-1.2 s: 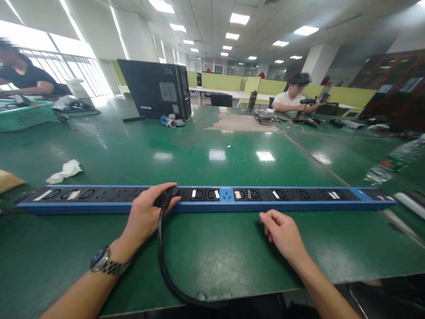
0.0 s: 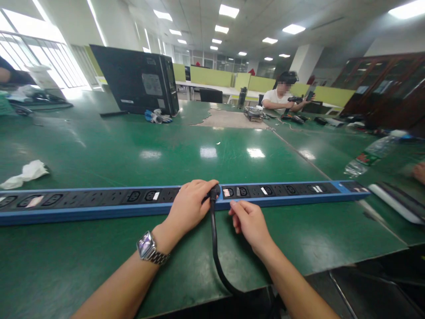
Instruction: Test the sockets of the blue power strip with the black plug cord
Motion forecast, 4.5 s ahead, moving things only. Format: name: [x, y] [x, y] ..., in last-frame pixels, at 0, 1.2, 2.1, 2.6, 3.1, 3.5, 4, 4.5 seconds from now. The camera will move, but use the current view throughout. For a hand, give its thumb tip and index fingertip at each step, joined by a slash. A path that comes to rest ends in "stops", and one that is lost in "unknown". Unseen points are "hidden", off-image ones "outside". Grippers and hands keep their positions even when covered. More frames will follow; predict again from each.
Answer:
black power cord with plug: [214, 193] [256, 192] [306, 188] [244, 195] [154, 195] [159, 195] [159, 196] [211, 191]
left hand: [221, 194]/[227, 182] [223, 204]/[222, 175] [224, 204]/[223, 176] [234, 207]/[242, 185] [171, 195]/[168, 179] [177, 197]/[180, 183] [176, 199]/[179, 186] [223, 192]/[225, 181]
right hand: [238, 197]/[238, 213] [265, 183]/[267, 199] [314, 182]/[321, 196] [254, 197]/[259, 213] [252, 204]/[254, 217] [251, 210]/[255, 224] stops

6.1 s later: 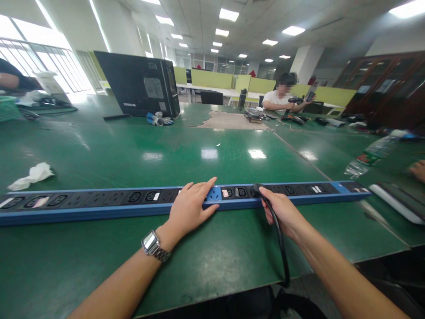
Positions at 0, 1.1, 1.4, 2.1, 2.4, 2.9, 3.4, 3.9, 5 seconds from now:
black power cord with plug: [258, 190] [311, 187] [307, 187] [176, 190] [152, 197] [161, 198] [203, 190] [213, 194] [254, 190]
left hand: [224, 202]/[225, 176] [224, 201]/[224, 176] [225, 201]/[224, 176] [195, 184]/[191, 164] [176, 192]/[174, 183] [178, 195]/[180, 180] [220, 189]/[219, 180] [224, 194]/[226, 184] [220, 203]/[219, 183]
right hand: [265, 186]/[269, 202] [319, 183]/[327, 196] [316, 184]/[323, 197] [247, 192]/[246, 210] [248, 215]/[255, 231] [249, 214]/[255, 230] [249, 213]/[255, 228] [248, 213]/[254, 228] [262, 184]/[265, 198]

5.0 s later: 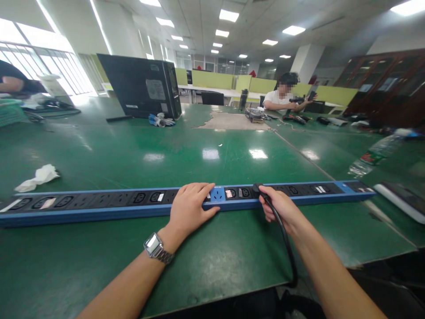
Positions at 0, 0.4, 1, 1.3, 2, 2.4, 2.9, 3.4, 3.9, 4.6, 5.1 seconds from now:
black power cord with plug: [258, 191] [258, 193] [312, 188] [310, 188] [205, 205] [164, 190] [163, 196] [167, 197] [214, 189] [209, 189] [221, 193]
left hand: [224, 204]/[222, 184] [225, 204]/[222, 184] [225, 203]/[222, 183] [225, 203]/[223, 183] [221, 201]/[227, 183] [187, 182]/[181, 174] [190, 194]/[186, 185] [186, 198]/[189, 182] [229, 190]/[228, 181] [227, 187]/[225, 184] [229, 200]/[232, 184]
right hand: [266, 185]/[269, 199] [269, 186]/[273, 201] [321, 183]/[330, 197] [319, 182]/[328, 197] [222, 210]/[231, 225] [257, 209]/[261, 223] [255, 210]/[259, 224] stops

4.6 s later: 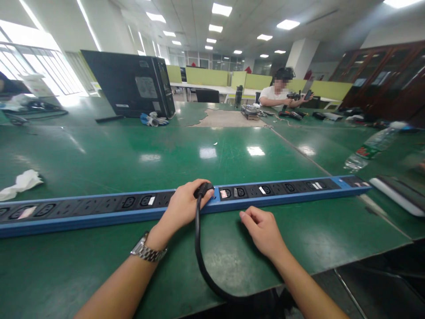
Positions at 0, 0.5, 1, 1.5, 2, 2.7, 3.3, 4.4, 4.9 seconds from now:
black power cord with plug: [202, 191] [215, 195] [223, 185] [257, 189] [293, 174] [305, 184] [205, 194] [156, 204] [165, 189]
left hand: [221, 188]/[220, 185] [223, 202]/[226, 184] [222, 202]/[217, 174] [224, 204]/[219, 177] [224, 204]/[220, 178] [224, 204]/[220, 178] [207, 198]/[218, 180] [168, 202]/[175, 189] [181, 191]/[180, 177]
right hand: [249, 211]/[256, 224] [248, 211]/[255, 225] [233, 178]/[230, 195] [267, 182]/[269, 198] [302, 171]/[300, 181] [316, 179]/[320, 190] [232, 200]/[243, 218] [256, 218]/[264, 235] [255, 216]/[264, 233]

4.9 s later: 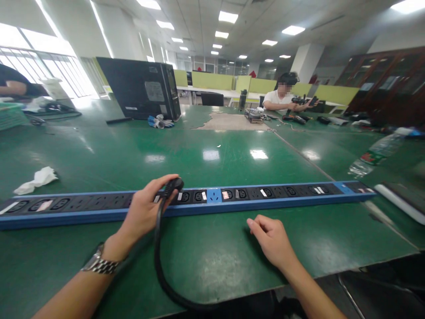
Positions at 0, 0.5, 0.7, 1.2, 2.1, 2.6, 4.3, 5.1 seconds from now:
black power cord with plug: [171, 187] [213, 192] [211, 192] [208, 190] [228, 174] [260, 194] [306, 183] [148, 200]
left hand: [186, 189]/[185, 176] [216, 192]/[225, 181] [219, 193]/[226, 182] [219, 188]/[222, 179] [220, 207]/[219, 185] [221, 209]/[218, 185] [227, 206]/[225, 178] [172, 196]/[168, 177]
right hand: [257, 217]/[264, 235] [256, 218]/[265, 236] [256, 218]/[265, 236] [256, 218]/[264, 236] [238, 169]/[234, 184] [271, 185]/[273, 203] [308, 176]/[310, 194] [249, 203]/[253, 215]

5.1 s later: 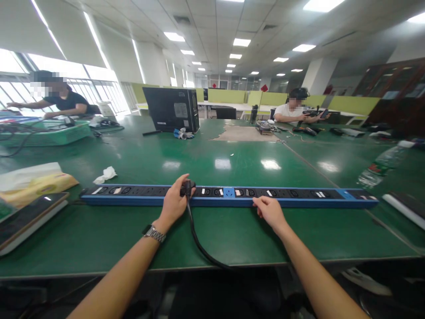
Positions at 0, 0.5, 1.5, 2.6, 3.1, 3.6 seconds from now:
black power cord with plug: [187, 188] [189, 187] [226, 190] [217, 195] [216, 187] [222, 201]
left hand: [203, 187]/[200, 174] [206, 185]/[204, 177] [236, 188]/[235, 183] [228, 194]/[224, 188] [226, 187]/[227, 179] [231, 200]/[233, 192]
right hand: [258, 196]/[261, 206] [261, 200]/[266, 212] [246, 183]/[249, 192] [241, 186]/[244, 196] [249, 178]/[251, 187] [264, 192]/[263, 206]

